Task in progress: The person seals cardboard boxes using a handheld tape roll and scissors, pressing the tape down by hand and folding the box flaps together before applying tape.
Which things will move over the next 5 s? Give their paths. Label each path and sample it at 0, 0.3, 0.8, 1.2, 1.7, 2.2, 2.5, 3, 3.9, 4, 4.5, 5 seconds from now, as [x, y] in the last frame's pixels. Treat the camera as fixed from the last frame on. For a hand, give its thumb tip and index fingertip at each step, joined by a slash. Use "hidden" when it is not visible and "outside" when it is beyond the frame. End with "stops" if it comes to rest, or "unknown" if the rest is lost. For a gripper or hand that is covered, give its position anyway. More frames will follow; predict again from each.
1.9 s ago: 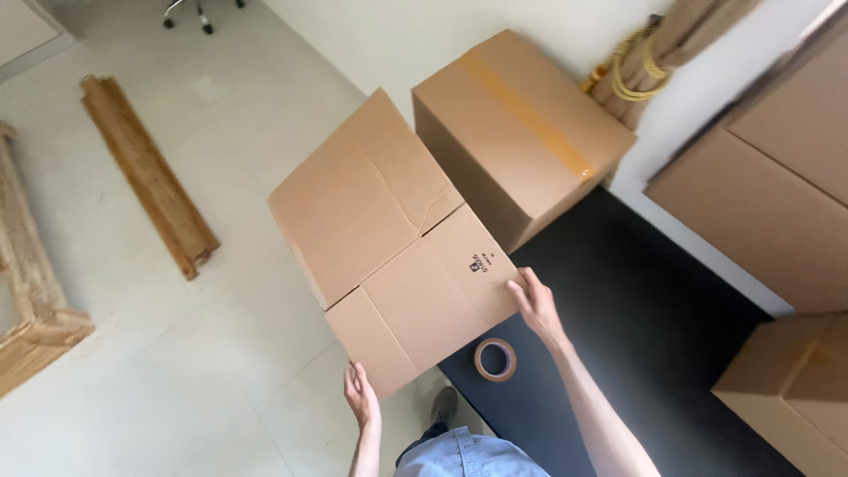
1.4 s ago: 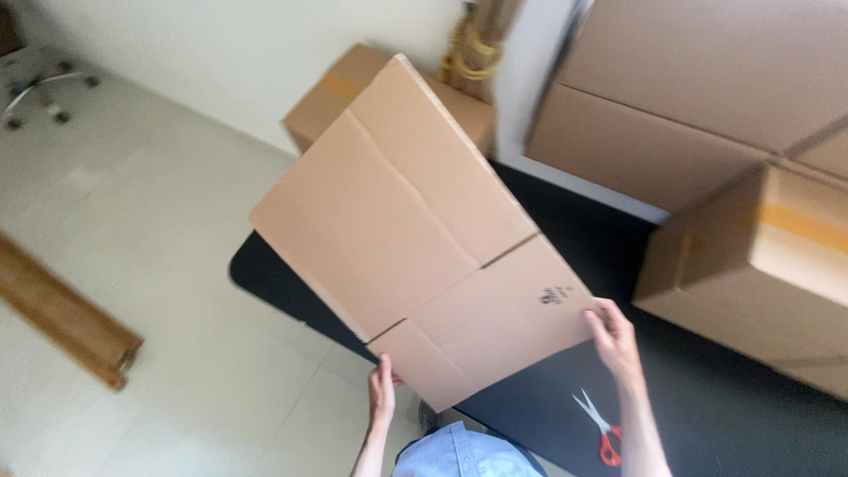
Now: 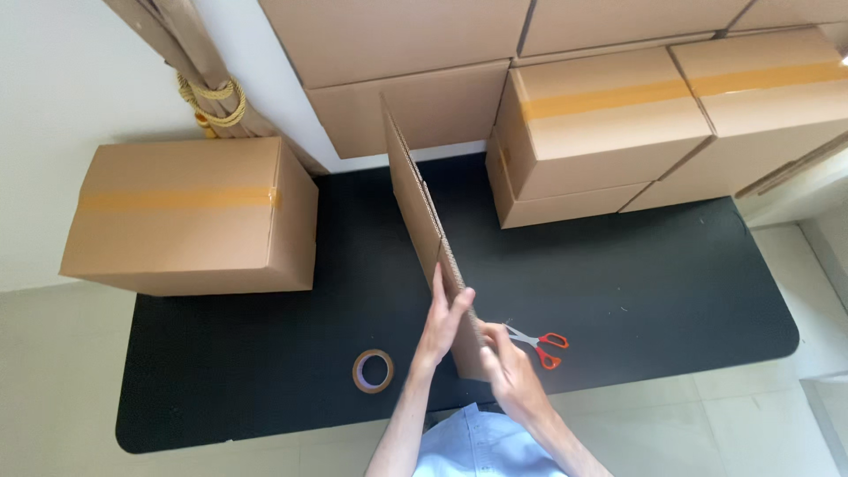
small untaped cardboard box: [435, 245] [425, 248] [407, 261] [407, 262] [421, 241] [431, 238] [433, 235] [423, 237] [426, 238] [424, 239] [427, 238] [429, 246]
left hand: [469, 289]/[437, 263] [442, 281]/[425, 259] [393, 292]/[381, 267] [410, 301]/[392, 263] [395, 309]/[398, 279] [445, 337]/[419, 318] [455, 329]/[423, 331] [456, 323]/[439, 324] [455, 331]/[424, 345] [458, 328]/[429, 338] [458, 315]/[425, 323] [443, 287]/[419, 295]
right hand: [485, 348]/[471, 333] [441, 301]/[441, 271] [461, 299]/[452, 252] [451, 303]/[460, 314] [505, 277]/[512, 289] [516, 260]/[523, 270] [521, 247]/[526, 259] [498, 263]/[494, 231] [512, 265]/[508, 235] [515, 263]/[507, 241] [460, 305]/[472, 308] [451, 279]/[457, 282]

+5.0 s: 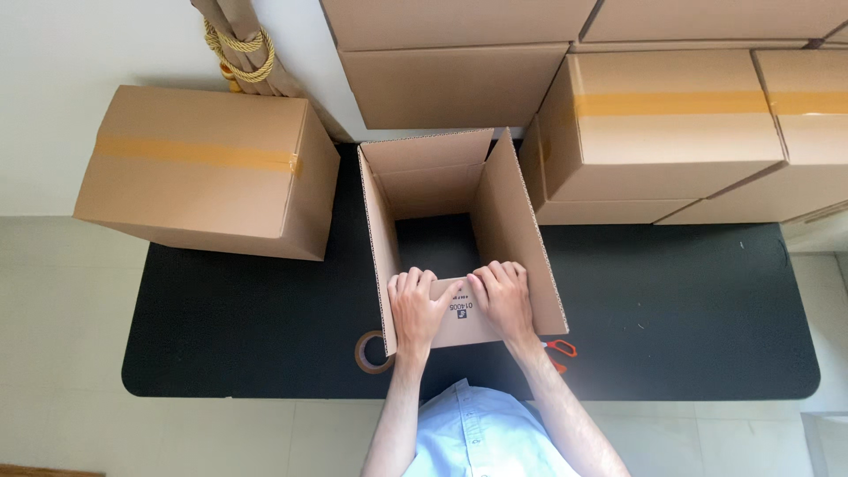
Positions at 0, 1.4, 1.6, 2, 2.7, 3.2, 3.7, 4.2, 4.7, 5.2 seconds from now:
small untaped cardboard box: [450, 238] [452, 240] [455, 241] [460, 244] [453, 247] [455, 248] [445, 249] [449, 255] stops
left hand: [460, 284]/[434, 288] [404, 173]/[388, 140] [417, 171]/[401, 135] [442, 196]/[422, 187] [428, 221]/[426, 216] [430, 220]/[427, 214] [431, 220]/[429, 213] [430, 220]/[428, 213] [459, 241]/[445, 217] [388, 256]/[365, 224]
right hand: [469, 277]/[475, 279] [478, 270]/[503, 234] [477, 271]/[500, 232] [474, 272]/[487, 236] [470, 294]/[459, 286] [534, 232]/[533, 203] [477, 245]/[483, 211] [448, 272]/[455, 233] [450, 281]/[455, 241] [452, 282]/[455, 239]

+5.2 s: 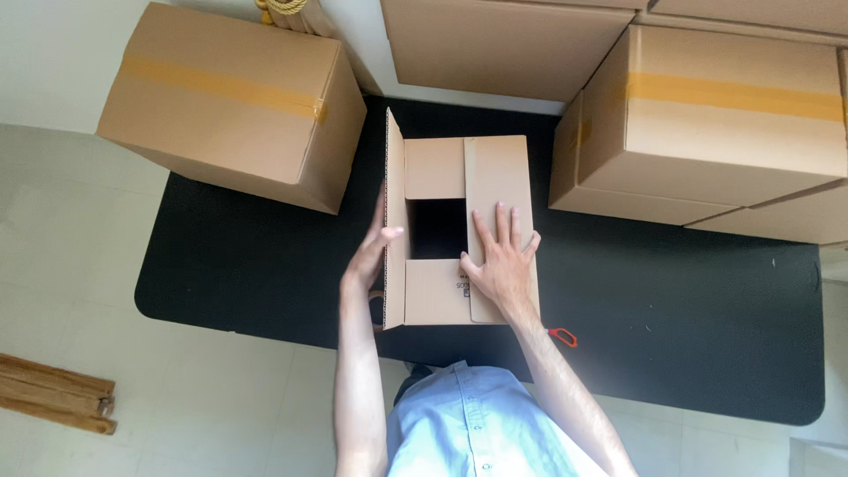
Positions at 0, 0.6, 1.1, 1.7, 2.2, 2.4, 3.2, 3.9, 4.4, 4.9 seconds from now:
brown packing tape roll: [376, 310] [376, 310] [376, 310] [376, 310] [371, 309] [367, 299] [456, 231] [478, 225] stops
left hand: [402, 221]/[384, 184] [472, 245]/[443, 197] [464, 237]/[441, 204] [371, 271]/[390, 284] [397, 323]/[388, 314] [394, 310]/[388, 305] [479, 273]/[478, 256] [487, 277]/[491, 261] [489, 285]/[488, 268] [491, 285]/[484, 274]
right hand: [464, 256]/[474, 213] [482, 241]/[477, 215] [455, 274]/[476, 227] [452, 276]/[481, 229] [451, 278]/[482, 231] [451, 277]/[483, 231] [454, 282]/[504, 231] [497, 267]/[508, 240] [489, 267]/[493, 252] [490, 271]/[498, 252]

